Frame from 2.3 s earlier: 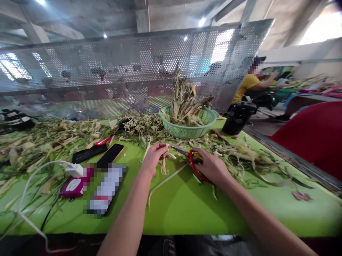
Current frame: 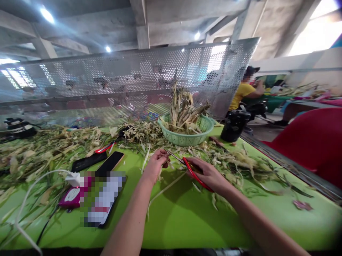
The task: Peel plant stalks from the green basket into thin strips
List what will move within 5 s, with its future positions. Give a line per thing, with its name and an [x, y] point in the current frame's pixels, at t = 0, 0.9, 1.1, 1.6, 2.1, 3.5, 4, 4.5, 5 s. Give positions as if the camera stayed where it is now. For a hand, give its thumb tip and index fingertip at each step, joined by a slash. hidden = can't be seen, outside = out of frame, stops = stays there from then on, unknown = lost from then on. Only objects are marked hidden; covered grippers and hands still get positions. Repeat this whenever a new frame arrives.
scissors with red and yellow handles: [189, 167] [189, 168] [189, 168] [189, 169] [190, 169] [189, 154] [191, 153] [189, 154] [188, 154]
small pale plant stalk piece: [163, 161] [164, 160] [164, 160] [164, 159] [165, 159] [171, 159] stops
left hand: [169, 155]/[168, 155] [168, 154]/[168, 154] [169, 155]/[169, 154] [170, 155]/[170, 156] [171, 155]/[170, 157] [175, 159]/[173, 157] [177, 161]/[177, 158] stops
right hand: [188, 171]/[183, 159] [188, 171]/[184, 158] [188, 170]/[183, 159] [188, 171]/[182, 159] [189, 172]/[184, 162] [179, 158]/[183, 150] [181, 158]/[185, 148] [179, 160]/[184, 151] [178, 159]/[182, 151]

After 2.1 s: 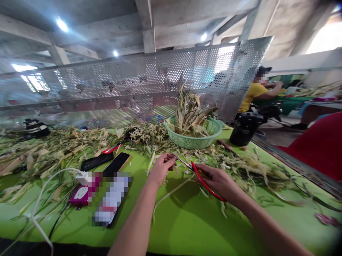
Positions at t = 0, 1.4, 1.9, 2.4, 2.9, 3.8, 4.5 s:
scissors with red and yellow handles: [197, 174] [196, 157] [198, 156] [196, 158] [195, 158] [209, 179] [207, 179]
left hand: [177, 158]/[176, 160] [182, 162]/[179, 160] [183, 165]/[183, 161] [185, 166]/[183, 164] [184, 164]/[182, 163] [178, 161]/[178, 160] [178, 162]/[178, 161]
right hand: [196, 176]/[190, 165] [185, 162]/[190, 153] [187, 162]/[192, 152] [186, 163]/[191, 154] [185, 162]/[189, 154] [200, 183]/[197, 176] [198, 185]/[197, 180]

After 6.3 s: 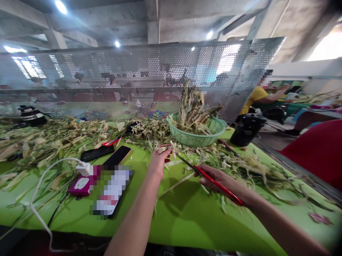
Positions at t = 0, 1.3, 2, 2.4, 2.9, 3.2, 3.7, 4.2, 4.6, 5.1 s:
scissors with red and yellow handles: [207, 176] [204, 176] [213, 170] [225, 177] stops
small pale plant stalk piece: [166, 149] [166, 148] [167, 147] [172, 151] [181, 156] [183, 164] [179, 162] [182, 162] [174, 155] [174, 153]
left hand: [174, 147]/[170, 146] [173, 149]/[170, 146] [172, 148]/[169, 146] [181, 152]/[177, 149] [182, 155]/[181, 154] [192, 166]/[187, 165] [185, 166]/[179, 160] [186, 165]/[182, 160] [177, 154]/[171, 152] [178, 153]/[171, 151]
right hand: [198, 180]/[197, 177] [193, 180]/[193, 179] [216, 174]/[209, 162] [196, 156]/[192, 153] [189, 155]/[188, 157] [190, 157]/[192, 164] [187, 160]/[185, 160] [186, 160]/[188, 163] [183, 160]/[184, 164] [184, 161]/[184, 164]

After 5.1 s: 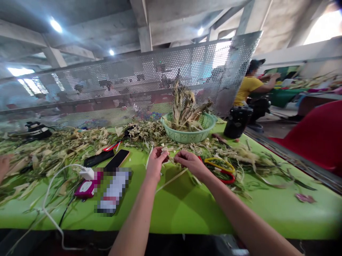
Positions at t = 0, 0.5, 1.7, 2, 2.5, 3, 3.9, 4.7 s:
left hand: [168, 151]/[164, 149] [172, 154]/[168, 151] [173, 157]/[169, 152] [171, 156]/[167, 151] [177, 160]/[173, 154] [170, 155]/[166, 151] [174, 161]/[170, 155] [170, 155]/[166, 151]

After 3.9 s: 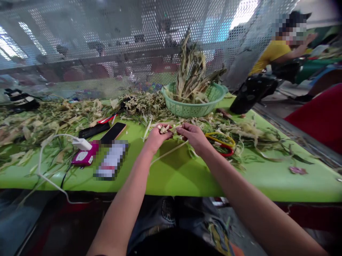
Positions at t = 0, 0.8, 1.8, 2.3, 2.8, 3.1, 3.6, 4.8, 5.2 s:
small pale plant stalk piece: [166, 129] [162, 126] [156, 126] [161, 126] [159, 125] [157, 124] [164, 127] [162, 128] [160, 127]
left hand: [175, 132]/[171, 126] [171, 126]/[166, 122] [165, 125]/[161, 122] [171, 127]/[167, 124] [169, 126]/[166, 124] [167, 125]/[164, 123] [173, 130]/[172, 128] [173, 129]/[170, 129] [170, 127]/[167, 127]
right hand: [177, 125]/[180, 132] [172, 127]/[174, 130] [169, 131]/[173, 138] [179, 124]/[181, 126] [180, 123]/[184, 126] [191, 117]/[193, 123] [176, 126]/[178, 127] [187, 119]/[189, 121] [172, 131]/[174, 132]

